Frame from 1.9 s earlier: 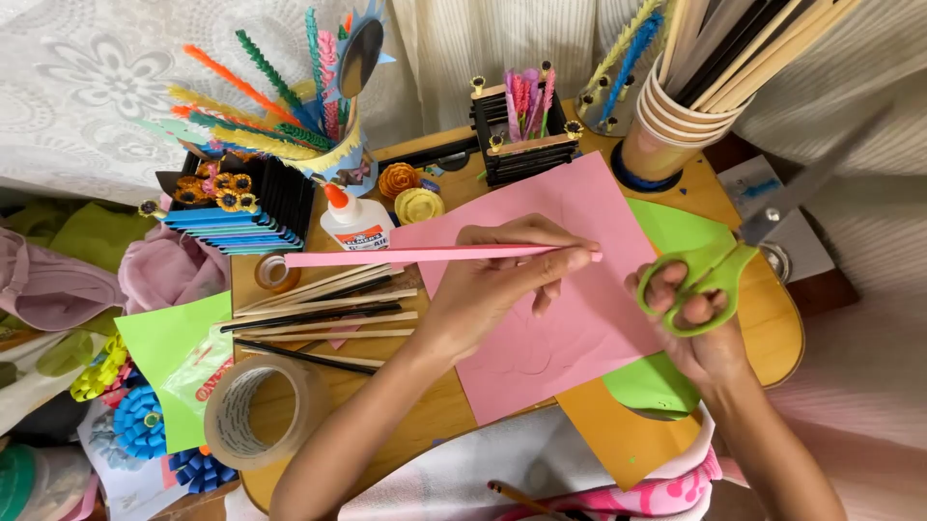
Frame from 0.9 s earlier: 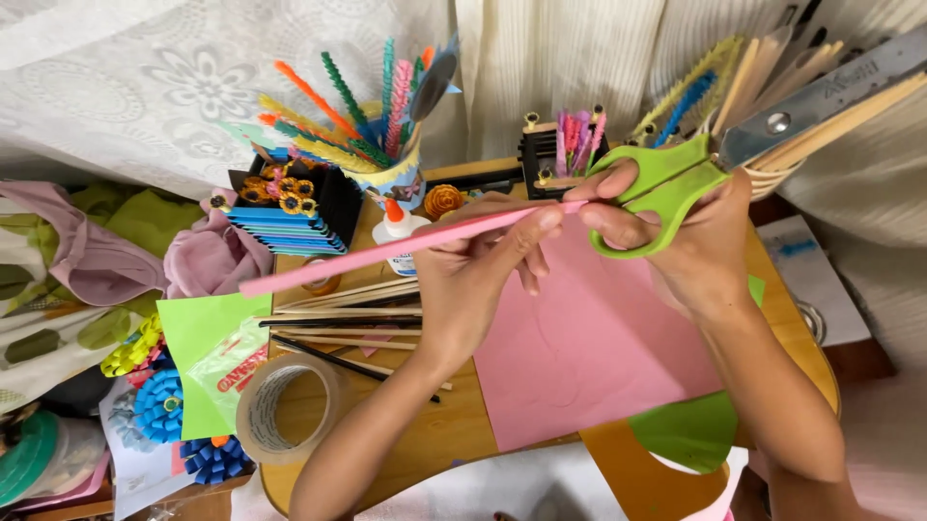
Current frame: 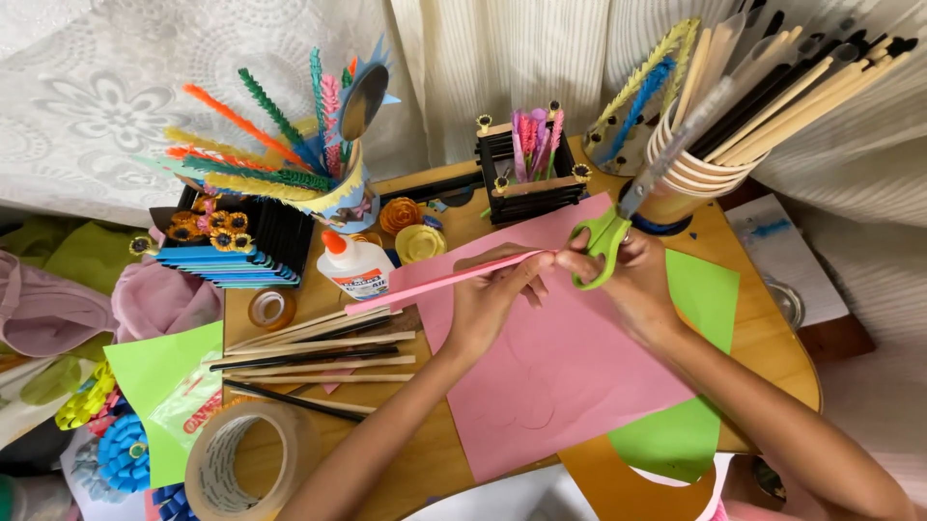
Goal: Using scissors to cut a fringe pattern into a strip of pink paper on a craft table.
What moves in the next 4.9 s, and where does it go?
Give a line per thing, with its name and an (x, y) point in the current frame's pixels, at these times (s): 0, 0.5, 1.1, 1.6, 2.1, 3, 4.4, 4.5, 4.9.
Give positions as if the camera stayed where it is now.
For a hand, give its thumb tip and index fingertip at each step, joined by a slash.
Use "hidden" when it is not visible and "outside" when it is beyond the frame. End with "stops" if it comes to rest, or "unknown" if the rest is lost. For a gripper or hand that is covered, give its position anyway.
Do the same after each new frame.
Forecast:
green-handled scissors: (633, 200) (646, 203) (666, 216) (676, 234) (671, 189) (708, 165) (671, 202) (669, 203) (547, 259)
folded pink paper strip: (455, 278) (448, 271) (447, 280) (449, 286) (446, 250) (471, 205) (439, 269) (433, 267) (385, 268)
left hand: (550, 259)/(549, 258) (548, 250)/(545, 253) (546, 249)/(554, 252) (550, 256)/(557, 258) (544, 247)/(546, 241) (377, 188)/(397, 210) (571, 262)/(564, 253) (561, 256)/(557, 250) (519, 232)/(517, 219)
right hand: (553, 255)/(569, 244) (553, 260)/(569, 241) (557, 260)/(579, 241) (560, 259)/(587, 244) (566, 240)/(588, 232) (594, 220)/(620, 211) (563, 261)/(584, 245) (569, 261)/(579, 239) (548, 327)/(511, 278)

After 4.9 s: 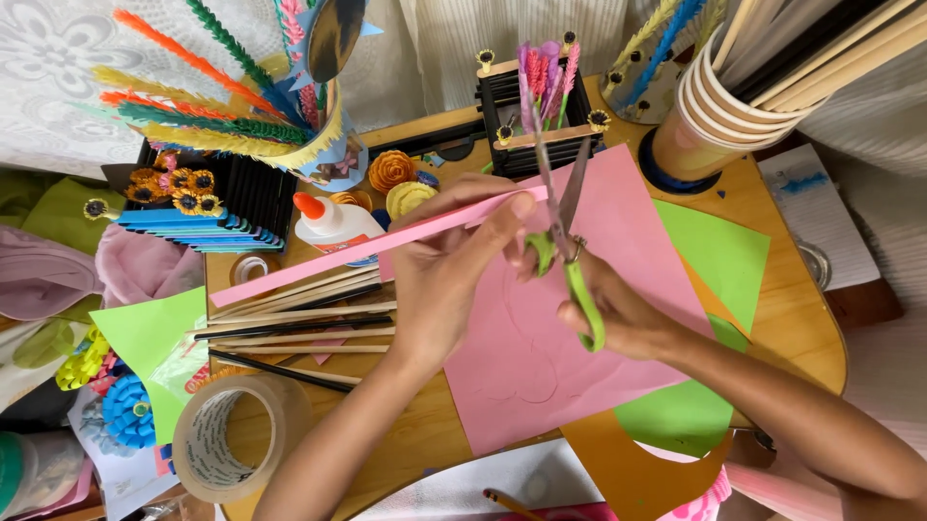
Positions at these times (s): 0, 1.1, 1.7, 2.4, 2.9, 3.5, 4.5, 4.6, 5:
folded pink paper strip: (381, 243) (395, 261) (391, 263) (385, 274) (391, 269) (396, 284) stops
left hand: (534, 205)/(532, 190) (542, 214)/(541, 203) (537, 213)/(536, 206) (536, 213)/(539, 202) (536, 215)/(540, 214) (537, 216)/(544, 214) (539, 217)/(546, 213) (539, 215)/(542, 211) (537, 216)/(540, 220)
right hand: (560, 311)/(520, 256) (552, 314)/(526, 264) (551, 300)/(526, 223) (545, 301)/(528, 267) (557, 314)/(523, 241) (561, 311)/(528, 223) stops

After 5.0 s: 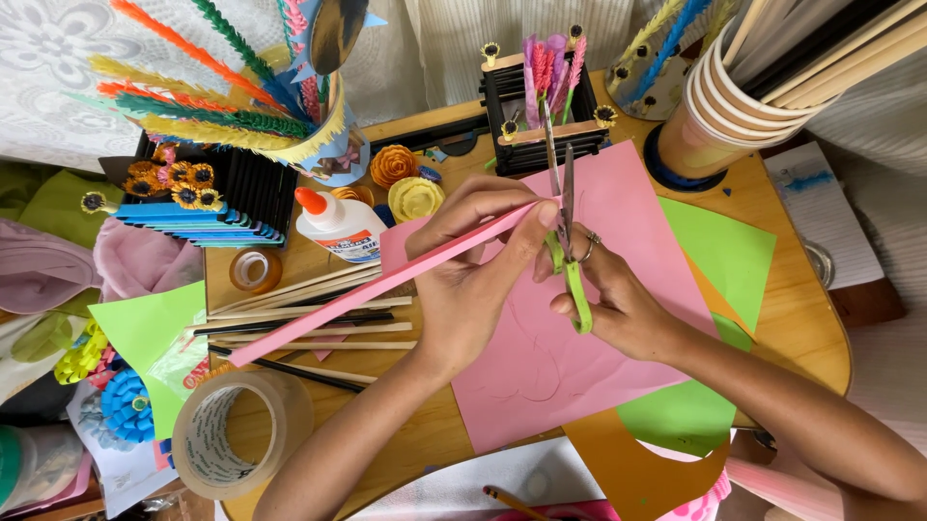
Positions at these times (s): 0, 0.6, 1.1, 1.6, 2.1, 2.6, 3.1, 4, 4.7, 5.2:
right hand: (556, 302)/(534, 225) (571, 313)/(528, 246) (556, 304)/(530, 243) (552, 305)/(530, 249) (566, 315)/(534, 271) (556, 303)/(530, 249) (560, 312)/(547, 211) (557, 309)/(542, 212) (558, 310)/(530, 232) (553, 306)/(529, 236)

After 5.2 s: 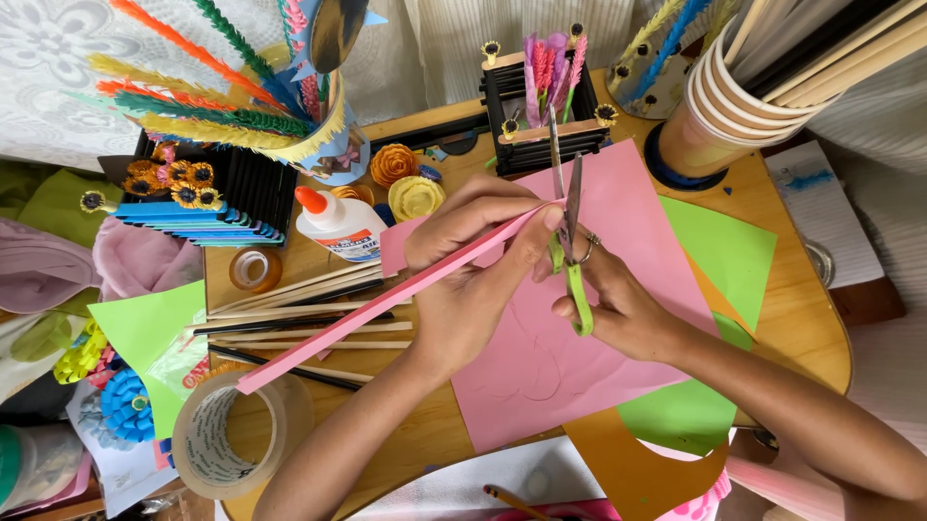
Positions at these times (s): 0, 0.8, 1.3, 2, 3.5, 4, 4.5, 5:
right hand: (555, 305)/(530, 235) (568, 314)/(527, 232) (555, 301)/(530, 239) (568, 311)/(544, 213) (563, 308)/(540, 210) (558, 307)/(536, 214) (553, 305)/(532, 216) (555, 297)/(537, 228)

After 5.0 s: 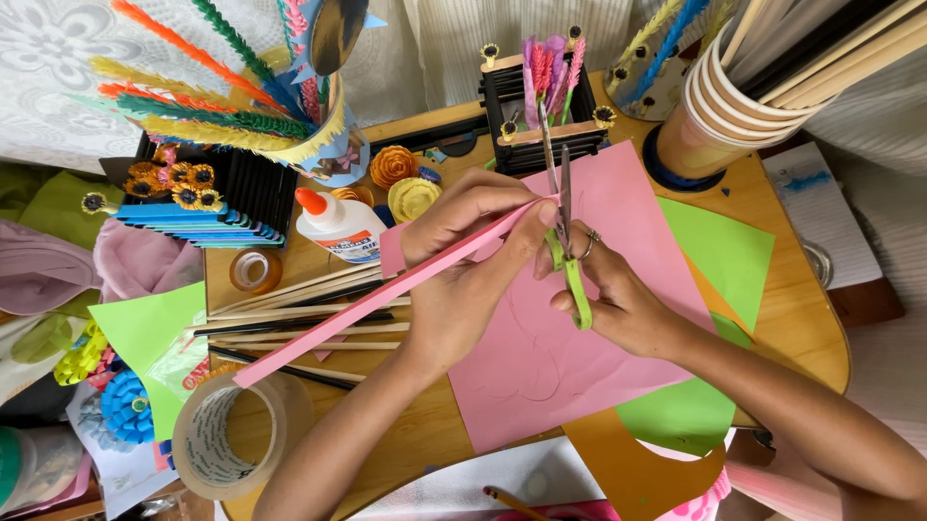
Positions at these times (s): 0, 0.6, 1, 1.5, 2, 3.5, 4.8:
right hand: (554, 297)/(535, 229) (553, 299)/(531, 233) (552, 300)/(530, 229) (553, 299)/(531, 247) (574, 317)/(534, 221) (554, 301)/(529, 237) (551, 301)/(537, 217)

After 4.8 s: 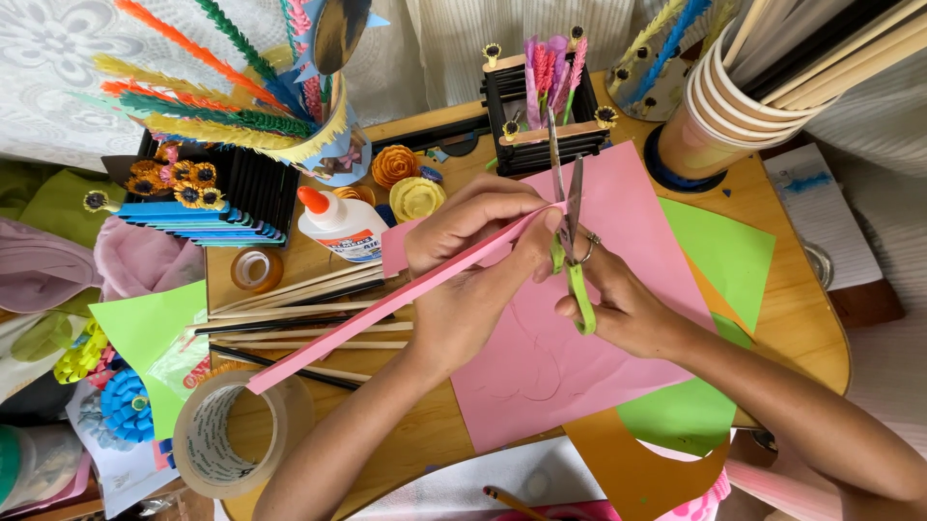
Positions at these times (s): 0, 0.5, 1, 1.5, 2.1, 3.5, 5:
left hand: (556, 219)/(556, 216) (553, 218)/(556, 216) (553, 218)/(557, 215) (552, 219)/(555, 220) (549, 218)/(552, 216) (553, 215)/(553, 231) (559, 216)/(556, 242)
right hand: (553, 301)/(539, 217) (555, 307)/(545, 212) (562, 310)/(546, 209) (566, 311)/(549, 208) (564, 310)/(532, 223) (553, 303)/(532, 246) (570, 313)/(547, 211)

